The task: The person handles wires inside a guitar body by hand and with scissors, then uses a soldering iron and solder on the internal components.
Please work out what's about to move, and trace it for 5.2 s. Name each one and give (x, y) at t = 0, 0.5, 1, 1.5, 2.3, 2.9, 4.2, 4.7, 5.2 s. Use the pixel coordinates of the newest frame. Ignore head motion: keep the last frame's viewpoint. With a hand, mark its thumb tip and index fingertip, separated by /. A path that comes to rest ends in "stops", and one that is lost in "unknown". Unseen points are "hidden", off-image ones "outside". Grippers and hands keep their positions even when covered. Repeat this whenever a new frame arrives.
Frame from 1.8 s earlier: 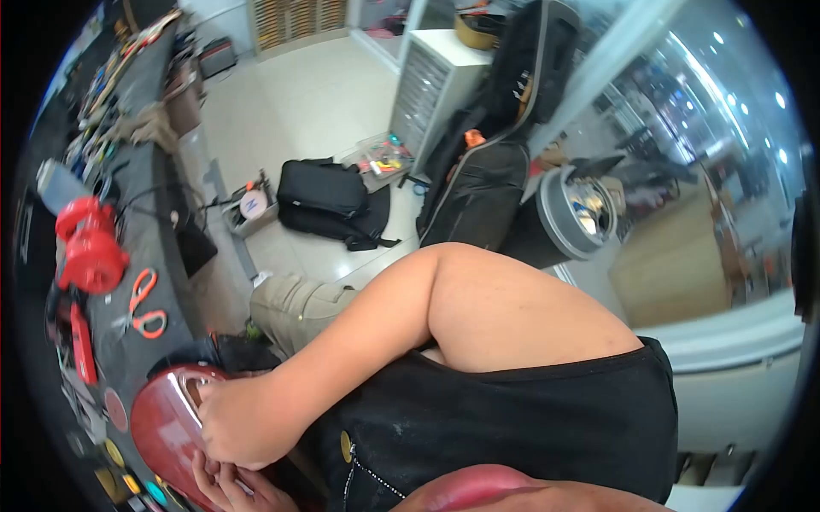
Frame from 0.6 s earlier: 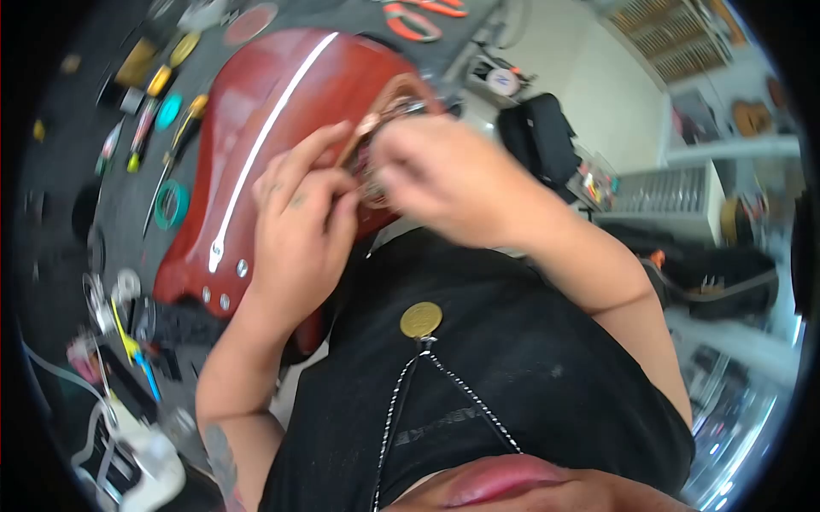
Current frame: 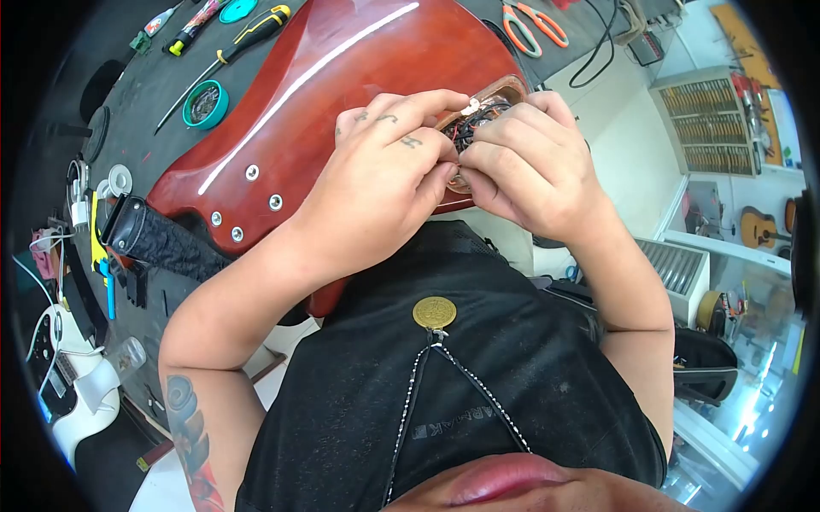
thin red and black lead wires: hidden hidden hidden hidden (383, 179) (402, 171) stops
left hand: (437, 169)/(442, 158) (432, 173)/(441, 159) (434, 175)/(445, 162) (417, 168)/(428, 151) (359, 216)/(353, 202) (382, 185)/(379, 175) (381, 187)/(381, 170) (381, 185)/(381, 168) (383, 190)/(384, 174)
right hand: (473, 168)/(479, 151) (494, 141)/(488, 148) (477, 176)/(475, 161) (464, 175)/(467, 148) (376, 154)/(369, 139) (425, 159)/(412, 148) (412, 163)/(415, 168) (422, 164)/(415, 153) (429, 143)/(430, 156)

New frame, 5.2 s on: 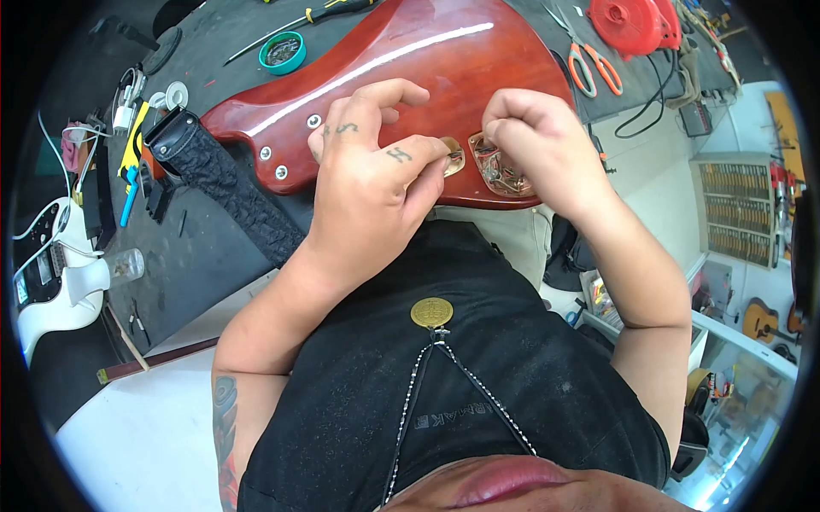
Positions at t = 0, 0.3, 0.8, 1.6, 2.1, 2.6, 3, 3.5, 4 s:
small green round tin: (282, 52) (282, 52) (282, 52) (389, 94) (452, 112) (405, 79) (276, 54) stops
thin red and black lead wires: (451, 156) (450, 156) (434, 161) (430, 145) (459, 139) (443, 137) (451, 143) (436, 156) (434, 160)
left hand: (434, 168)/(440, 152) (436, 164)/(440, 151) (266, 52)/(253, 35) (365, 109)/(398, 47) (433, 154)/(487, 111) (388, 105)/(420, 36) (288, 64)/(260, 47) (276, 72)/(241, 52) (78, 259)/(74, 245)
right hand: (485, 138)/(483, 149) (465, 158)/(466, 144) (469, 149)/(480, 144) (440, 159)/(443, 144) (459, 149)/(461, 141) (452, 151)/(460, 143) (454, 163)/(458, 152) (457, 183)/(459, 166) (503, 175)/(508, 150)

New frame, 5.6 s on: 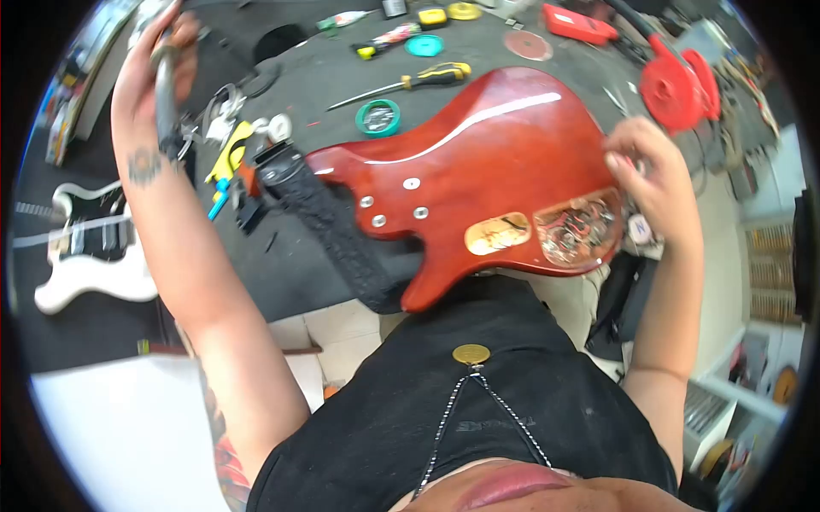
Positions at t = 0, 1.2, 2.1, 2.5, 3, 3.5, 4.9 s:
soldering iron with black and yellow handle: (165, 83) hidden (644, 44) (658, 77) (636, 97) (602, 177) (585, 188)
solder wire on white spool: (273, 127) (273, 127) (273, 127) (273, 127) (287, 154) (426, 214) (443, 237)
left hand: (170, 12)/(173, 34) (211, 56)/(222, 36) (257, 200)/(260, 188) (206, 184)/(210, 179) (258, 166)/(263, 149) (413, 217)/(415, 214) (420, 229)/(422, 223)

